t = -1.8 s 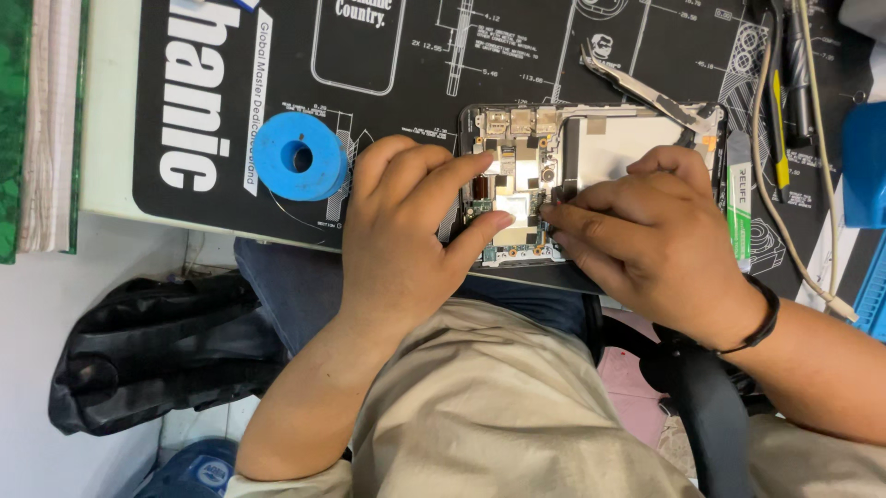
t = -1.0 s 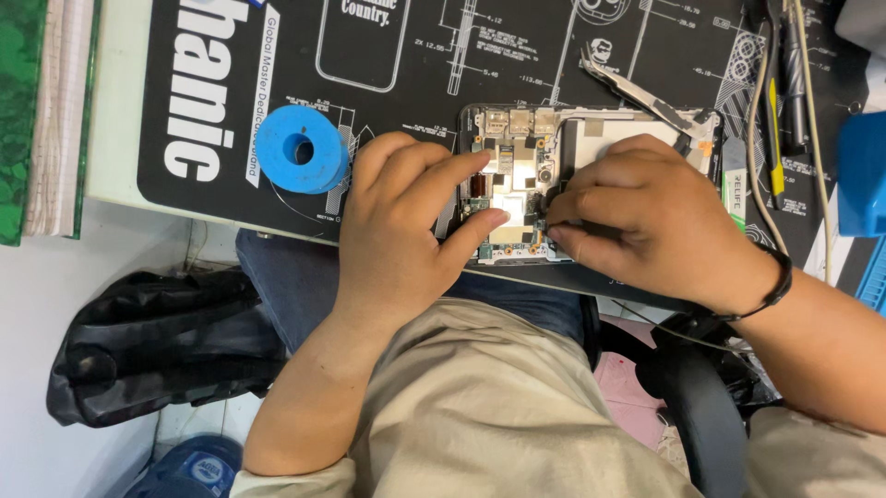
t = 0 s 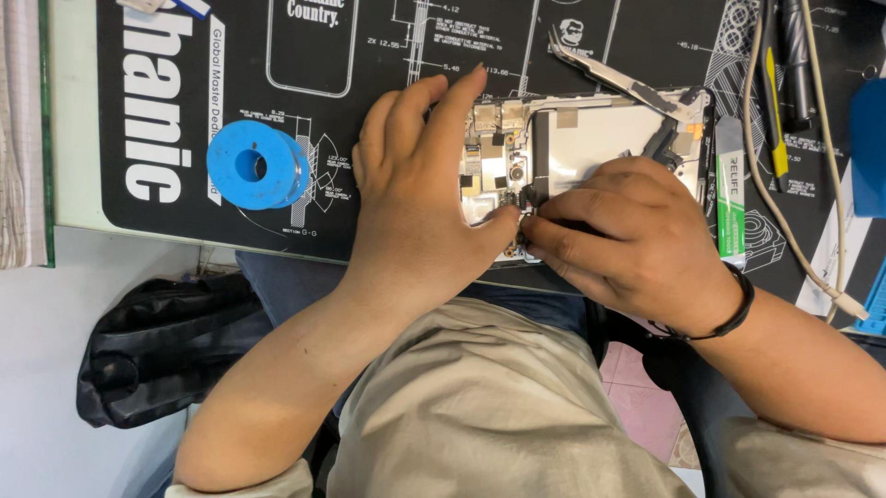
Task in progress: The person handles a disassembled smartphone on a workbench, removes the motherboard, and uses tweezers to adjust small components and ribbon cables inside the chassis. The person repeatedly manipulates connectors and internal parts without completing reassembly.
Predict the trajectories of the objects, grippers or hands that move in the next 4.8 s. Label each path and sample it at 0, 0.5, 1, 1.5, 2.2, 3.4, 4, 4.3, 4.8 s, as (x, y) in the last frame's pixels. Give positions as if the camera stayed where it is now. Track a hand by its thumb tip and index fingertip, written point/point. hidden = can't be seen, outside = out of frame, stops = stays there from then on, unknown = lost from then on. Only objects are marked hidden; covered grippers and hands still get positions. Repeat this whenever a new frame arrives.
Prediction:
disassembled smartphone: (570, 177) (571, 173) (561, 182) (561, 179) (560, 179) (560, 181) (558, 176) (557, 181) (547, 171)
curved metal tweezers: (619, 80) (619, 80) (619, 80) (619, 80) (619, 80) (619, 80) (619, 80) (611, 48) (617, 204)
left hand: (508, 212)/(478, 78) (508, 218)/(480, 86) (508, 220)/(451, 69) (509, 217)/(423, 59) (507, 215)/(434, 59) (503, 225)/(460, 81) (500, 221)/(452, 81) (497, 221)/(452, 87) (496, 215)/(456, 93)
right hand: (537, 247)/(530, 234) (536, 248)/(527, 229) (533, 254)/(526, 231) (532, 250)/(530, 231) (529, 253)/(527, 230) (539, 242)/(539, 217) (619, 131)/(634, 106) (617, 53)/(620, 29) (615, 218)/(616, 190)

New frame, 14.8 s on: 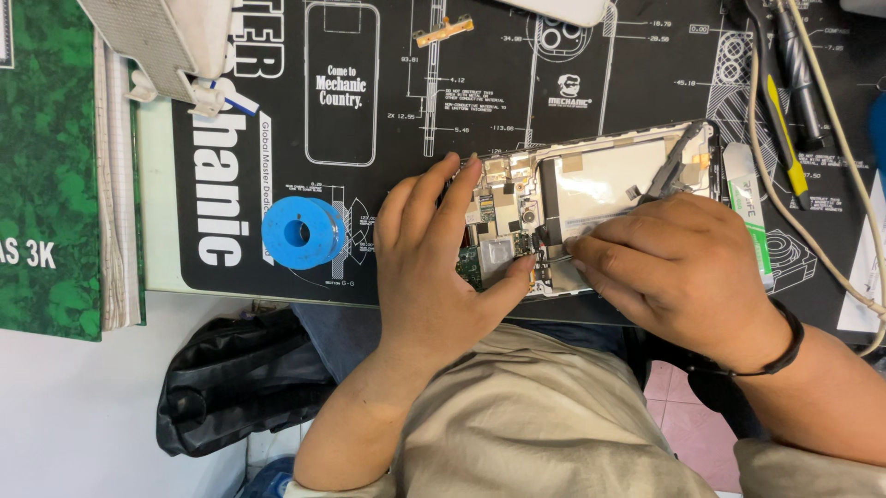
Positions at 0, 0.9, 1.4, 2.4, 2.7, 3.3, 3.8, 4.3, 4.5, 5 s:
curved metal tweezers: (573, 255) (573, 254) (572, 254) (586, 244) (588, 243) (579, 240) (572, 246) (567, 249) (567, 252) (576, 256)
left hand: (526, 262)/(473, 164) (521, 261)/(472, 167) (521, 261)/(473, 167) (538, 272)/(538, 255) (534, 274)/(532, 259) (417, 372)/(407, 319) outside outside/(425, 432) (477, 306)/(458, 266) (530, 278)/(511, 205)
right hand: (583, 268)/(584, 256) (583, 271)/(582, 256) (582, 269)/(582, 257) (588, 251)/(600, 249) (589, 252)/(600, 247) (586, 253)/(587, 237) (578, 256)/(576, 243) (575, 257)/(572, 246) (575, 260)/(573, 248) (582, 266)/(583, 254)

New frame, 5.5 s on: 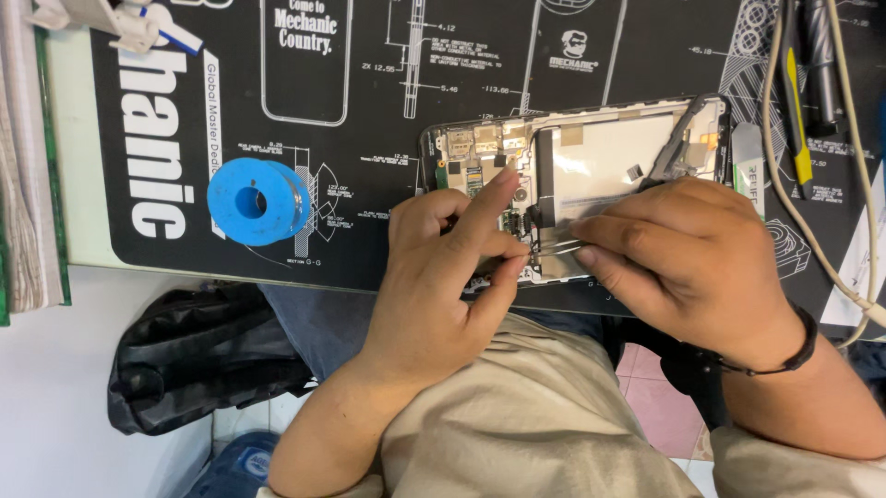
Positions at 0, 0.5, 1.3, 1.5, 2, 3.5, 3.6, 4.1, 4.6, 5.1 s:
left hand: (520, 261)/(510, 170) (525, 258)/(499, 175) (469, 237)/(394, 149) (483, 245)/(426, 152) (499, 246)/(449, 141) (508, 247)/(459, 140) (506, 247)/(460, 141) stops

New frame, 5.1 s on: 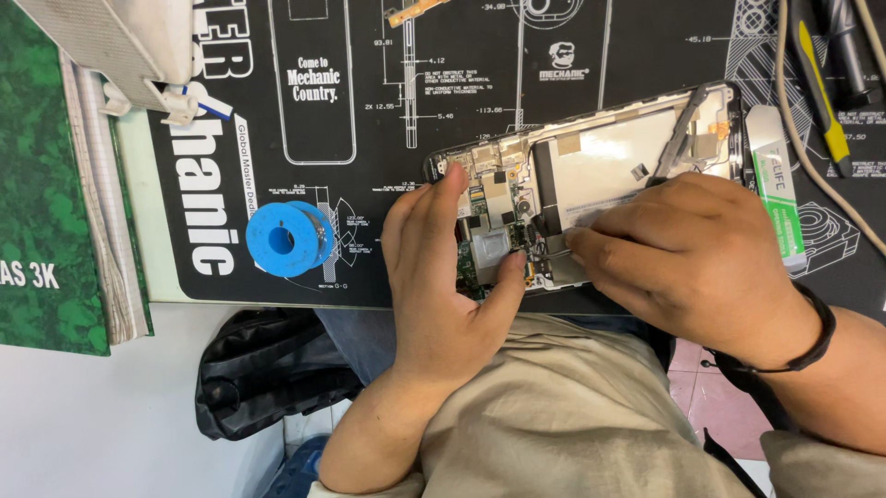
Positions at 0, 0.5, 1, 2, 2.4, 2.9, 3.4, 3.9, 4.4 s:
curved metal tweezers: (570, 250) (565, 251) (589, 239) (569, 244) stops
right hand: (582, 256)/(576, 241) (577, 254)/(574, 242) (594, 252)/(596, 235) (576, 256)/(577, 236) (578, 262)/(583, 248) (575, 256)/(576, 236) (576, 257)/(578, 236) (580, 262)/(583, 244) (577, 254)/(576, 234)

